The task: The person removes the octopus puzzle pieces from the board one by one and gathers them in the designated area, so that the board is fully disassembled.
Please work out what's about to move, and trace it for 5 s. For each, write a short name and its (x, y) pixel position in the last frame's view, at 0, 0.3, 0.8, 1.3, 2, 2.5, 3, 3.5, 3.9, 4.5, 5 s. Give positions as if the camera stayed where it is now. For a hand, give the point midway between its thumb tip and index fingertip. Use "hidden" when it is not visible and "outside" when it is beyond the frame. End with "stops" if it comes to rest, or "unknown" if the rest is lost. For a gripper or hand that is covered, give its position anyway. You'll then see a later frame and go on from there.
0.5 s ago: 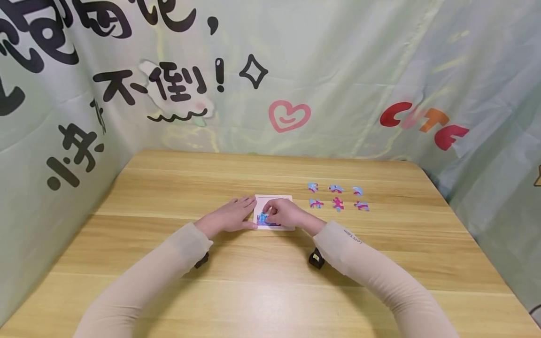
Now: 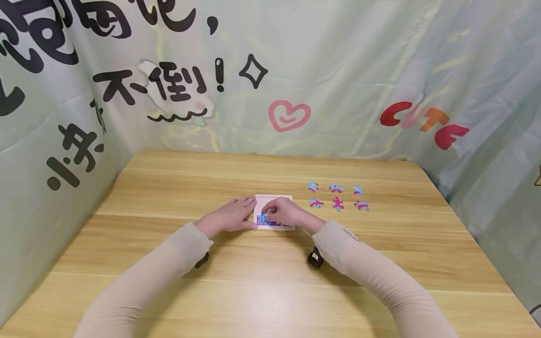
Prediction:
blue and purple corner puzzle piece: (262, 220) (262, 218) (262, 218) (263, 217) (310, 224) (319, 230) stops
blue and pink edge puzzle piece: (272, 223) (272, 223) (272, 223) (272, 223) (272, 223) (272, 223) (272, 223) (272, 223) (273, 220) (274, 220) (284, 215)
right hand: (268, 217) (269, 215) (269, 214) (269, 213) (318, 219) (328, 226) (306, 218) (281, 219) (282, 221) (281, 217) (294, 212)

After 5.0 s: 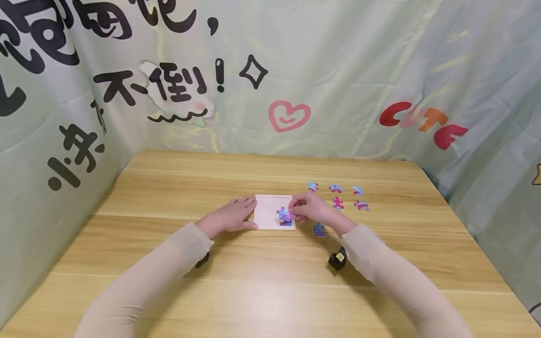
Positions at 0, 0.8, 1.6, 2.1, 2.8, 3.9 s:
blue and pink edge puzzle piece: (284, 215) (346, 232) stops
magenta and blue corner puzzle piece: (287, 223) (287, 223) (287, 223) (287, 223) (287, 219) (354, 222)
right hand: (294, 212) (354, 229) (316, 215) (292, 219) (292, 215) (360, 217)

